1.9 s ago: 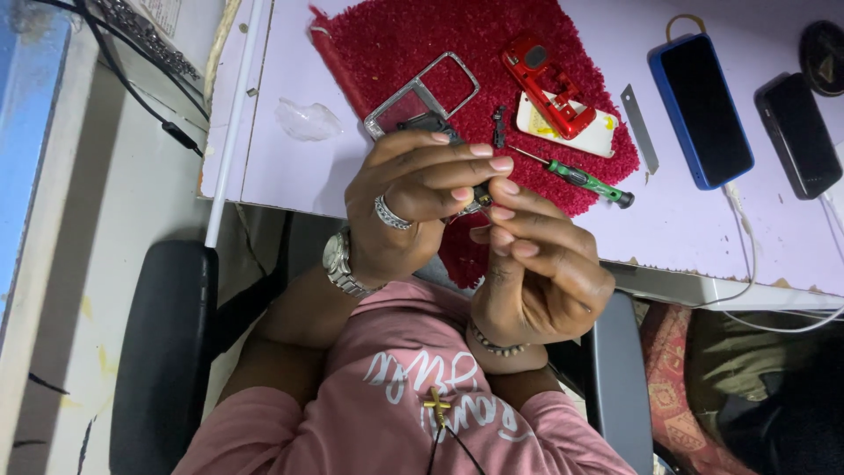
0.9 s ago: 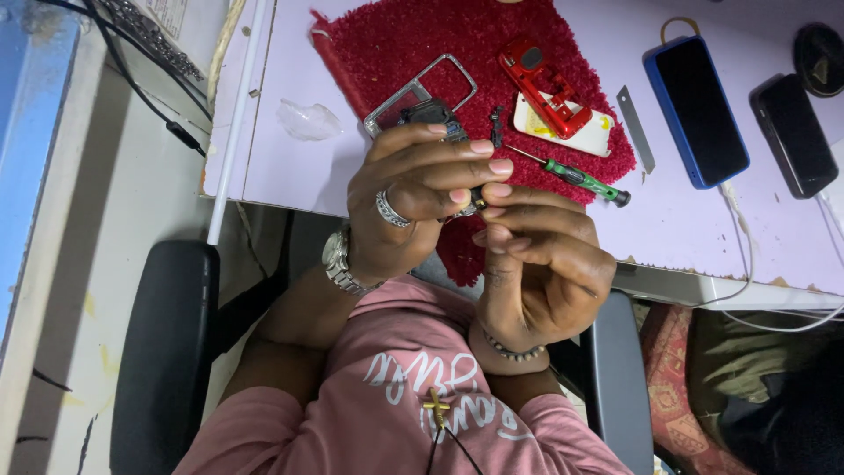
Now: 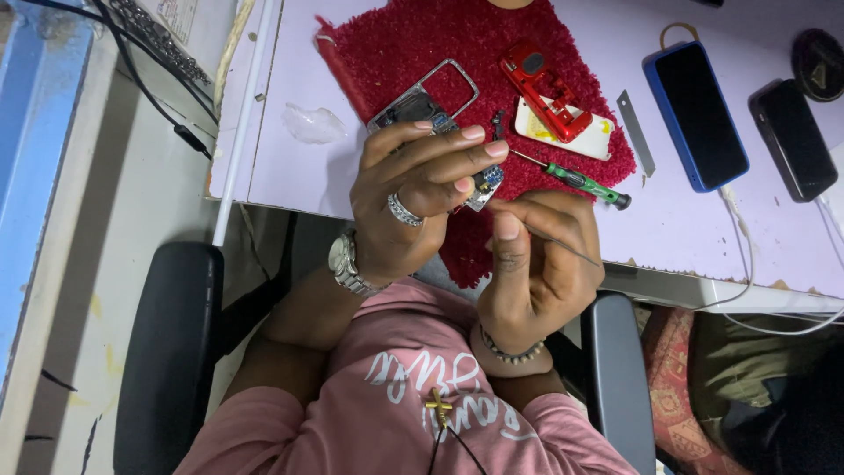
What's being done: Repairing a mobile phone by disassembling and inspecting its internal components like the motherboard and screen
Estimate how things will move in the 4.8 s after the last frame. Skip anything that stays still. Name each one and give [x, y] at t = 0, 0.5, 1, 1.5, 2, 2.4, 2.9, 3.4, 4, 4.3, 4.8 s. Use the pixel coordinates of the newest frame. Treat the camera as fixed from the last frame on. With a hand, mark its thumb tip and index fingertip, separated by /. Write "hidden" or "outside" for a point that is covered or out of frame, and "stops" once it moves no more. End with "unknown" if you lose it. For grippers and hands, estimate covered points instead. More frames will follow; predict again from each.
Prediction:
phone circuit board with screen: [446, 148] [447, 147] [449, 150] [447, 152] [449, 151] [449, 151] [452, 156] [450, 156] [453, 158] [450, 158] [452, 174]
thin metal needle tool: [543, 236] [539, 240] [535, 248] [530, 262] [525, 263] [525, 260] [543, 245] [532, 254] [534, 253] [527, 253] [568, 240]
left hand: [449, 186]/[473, 193] [446, 177]/[471, 192] [450, 186]/[473, 194] [447, 185]/[469, 194] [452, 192]/[472, 195] [453, 188]/[473, 194] [465, 199]/[471, 196] [460, 194]/[467, 201] [462, 199]/[472, 200] [454, 207]/[470, 200] [462, 183]/[454, 203]
right hand: [513, 215]/[497, 206] [508, 218]/[495, 208] [510, 226]/[502, 221] [508, 241]/[498, 225] [500, 239]/[489, 224] [502, 236]/[490, 225] [515, 230]/[500, 219] [508, 237]/[495, 222] [509, 244]/[499, 228] [507, 241]/[498, 230] [550, 239]/[536, 230]

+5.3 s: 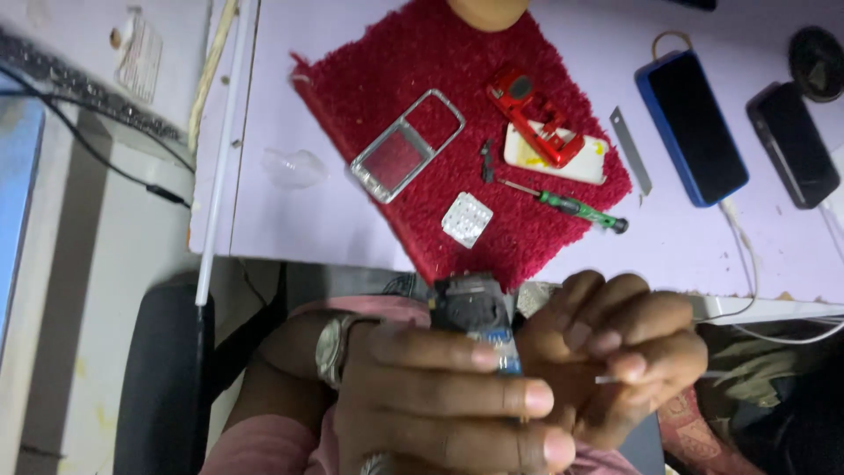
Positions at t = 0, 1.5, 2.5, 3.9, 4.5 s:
phone circuit board with screen: [477, 336] [456, 230] [460, 236] stops
thin metal needle tool: [659, 377] [542, 350] [567, 321] hidden hidden
left hand: [511, 462]/[533, 450] [431, 263]/[445, 269] [454, 254]/[441, 270] [460, 267]/[475, 275] [471, 272]/[474, 267]
right hand: [639, 403]/[622, 376] [500, 310]/[492, 292] [525, 309]/[567, 317] [566, 338]/[583, 351] [620, 195]/[657, 169]

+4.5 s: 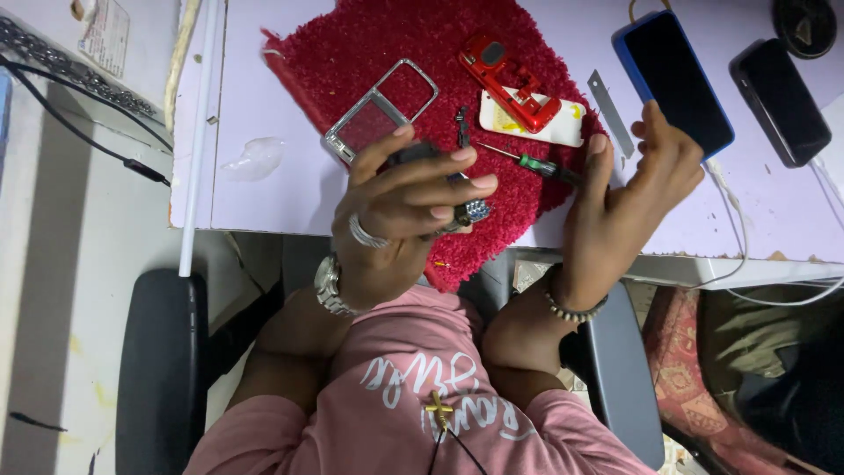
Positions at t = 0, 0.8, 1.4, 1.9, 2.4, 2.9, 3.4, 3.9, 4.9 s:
phone circuit board with screen: [438, 186] [430, 198] [447, 214] [523, 171] [450, 298] [449, 233] [432, 154] [390, 141] [343, 163]
left hand: [455, 220]/[456, 211] [428, 176]/[408, 162] [409, 215]/[426, 172] [343, 218]/[324, 163] [379, 207]/[442, 198] [388, 206]/[494, 262] [365, 139]/[485, 182] [306, 122]/[424, 100] [273, 162]/[359, 115]
right hand: [605, 136]/[641, 108] [423, 252]/[465, 181] [454, 247]/[464, 198] [547, 218]/[580, 139] [484, 340]/[462, 275] [448, 147]/[476, 159] unknown

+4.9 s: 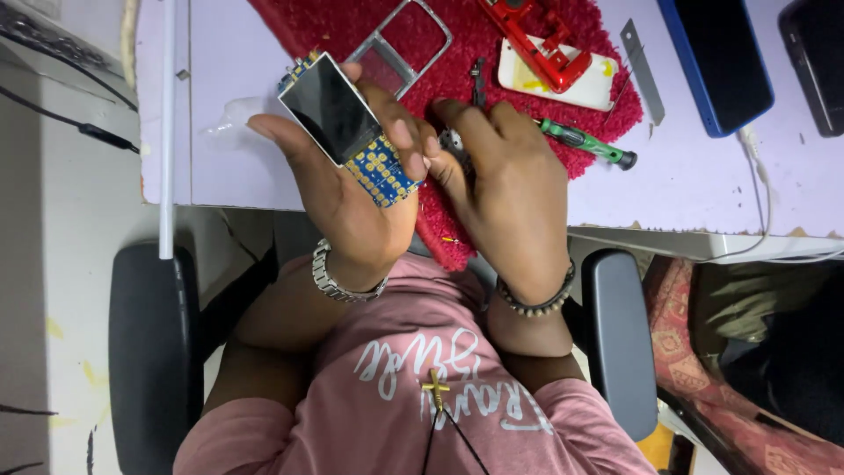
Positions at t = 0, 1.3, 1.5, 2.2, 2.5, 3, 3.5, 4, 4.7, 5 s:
phone circuit board with screen: [347, 131] [357, 124] [378, 120] [382, 121] [386, 119] stops
white keypad membrane: [452, 144] [509, 165] [490, 187] [400, 174] [396, 172] [395, 168] stops
left hand: [265, 129]/[365, 73] [268, 117]/[381, 72] [280, 107]/[406, 53] [289, 112]/[417, 60] [287, 106]/[420, 59] [287, 110]/[423, 64] [289, 110]/[420, 61] [290, 112]/[417, 61] [295, 111]/[420, 62] [295, 105]/[421, 60]
right hand: [425, 148]/[444, 117] [521, 179]/[567, 140] [498, 201]/[533, 195] [415, 202]/[410, 193] [402, 197]/[403, 193] [402, 204]/[397, 185] [403, 202]/[402, 187] [405, 192]/[401, 185] [397, 188]/[398, 184] [393, 191]/[391, 173]

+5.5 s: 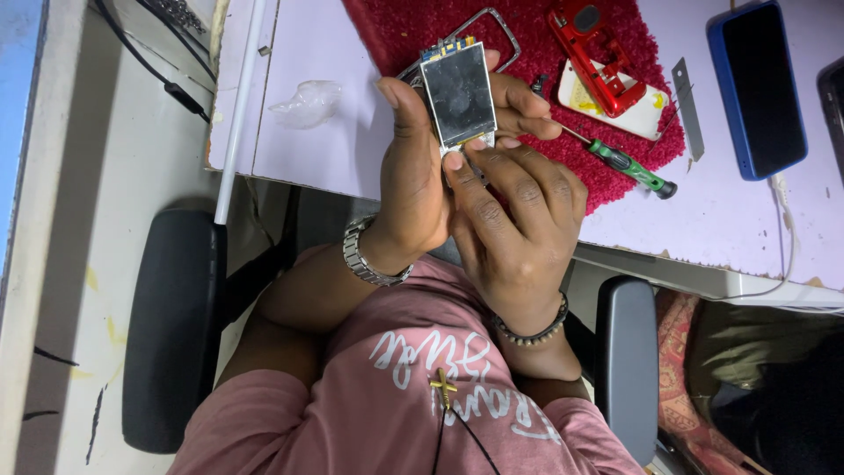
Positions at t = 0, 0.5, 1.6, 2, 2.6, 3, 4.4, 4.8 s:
phone circuit board with screen: [462, 111] [464, 113] [458, 111] [452, 108] [507, 126] [557, 110] [571, 122] [563, 125]
white keypad membrane: [467, 157] [470, 159] [469, 161] [468, 159] [503, 180] [547, 166] [548, 168] [545, 178]
left hand: [381, 88]/[500, 63] [383, 90]/[502, 65] [380, 83]/[496, 58] [374, 85]/[494, 46] [496, 101]/[553, 74] [540, 111]/[545, 91] [520, 188]/[536, 162] [515, 189]/[533, 184]
right hand: [455, 185]/[454, 160] [465, 192]/[454, 164] [470, 204]/[484, 180] [533, 191]/[537, 187] [537, 167]/[537, 146] [556, 153]/[569, 127] [582, 158]/[584, 140] [585, 162]/[578, 144]

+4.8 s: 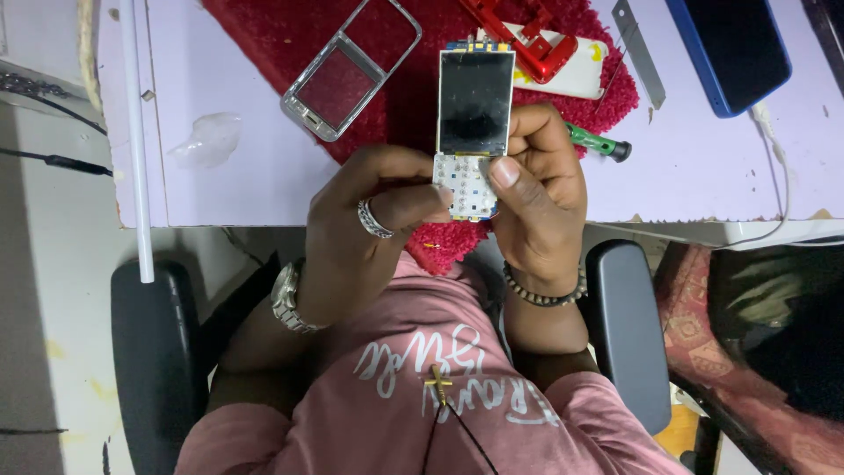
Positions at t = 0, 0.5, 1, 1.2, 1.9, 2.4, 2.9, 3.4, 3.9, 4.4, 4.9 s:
phone circuit board with screen: [472, 125] [479, 121] [478, 120] [480, 121] [481, 121] [477, 122] [472, 114] [463, 102] [466, 101] [493, 92] [464, 103]
white keypad membrane: [466, 186] [472, 182] [468, 186] [468, 186] [470, 185] [464, 185] [461, 177] [456, 168] [457, 163] [468, 156] [449, 164]
left hand: [441, 200]/[448, 198] [449, 198]/[443, 187] [449, 193]/[455, 197] [444, 198]/[455, 201] [462, 204]/[444, 158] [456, 205]/[440, 154] [451, 200]/[436, 154] [447, 192]/[428, 142] [448, 193]/[430, 145] [425, 193]/[407, 149] [415, 165]/[412, 155]
right hand: [501, 164]/[497, 140] [511, 163]/[505, 136] [511, 171]/[505, 136] [510, 171]/[504, 137] [507, 171]/[505, 137] [501, 177]/[501, 141] [499, 179]/[495, 130] [483, 203]/[491, 116] [464, 190]/[489, 116] [469, 180]/[508, 117] [454, 186]/[485, 123]

